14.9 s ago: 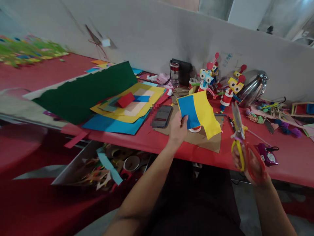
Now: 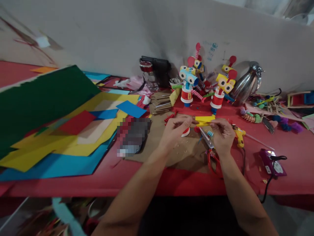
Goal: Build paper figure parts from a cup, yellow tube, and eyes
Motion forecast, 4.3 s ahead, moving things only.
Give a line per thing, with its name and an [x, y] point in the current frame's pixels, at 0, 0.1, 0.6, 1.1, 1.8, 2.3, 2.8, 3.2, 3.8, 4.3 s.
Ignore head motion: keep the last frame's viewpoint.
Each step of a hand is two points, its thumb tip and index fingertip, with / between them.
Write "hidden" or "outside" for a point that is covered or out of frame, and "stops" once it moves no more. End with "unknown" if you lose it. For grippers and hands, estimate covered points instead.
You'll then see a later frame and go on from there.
small yellow paper rectangle: [205, 120] [202, 121] [203, 121] [208, 116] [195, 112] [188, 116] [205, 131] [204, 128] [201, 131] [199, 129]
left hand: [194, 118]/[194, 125] [195, 119]/[192, 126] [200, 121]/[198, 126] [206, 129]/[207, 126] [191, 118]/[192, 116] [185, 109]/[184, 114] [206, 144]/[210, 144] [208, 138]/[209, 139] [201, 128]/[192, 125] [201, 126]/[192, 122]
right hand: [211, 123]/[210, 124] [207, 126]/[205, 128] [204, 123]/[210, 119] [212, 121]/[218, 116] [198, 130]/[200, 127] [199, 126]/[201, 125] [209, 121]/[211, 117] [208, 122]/[209, 119] [202, 127]/[205, 125] [204, 129]/[202, 124]

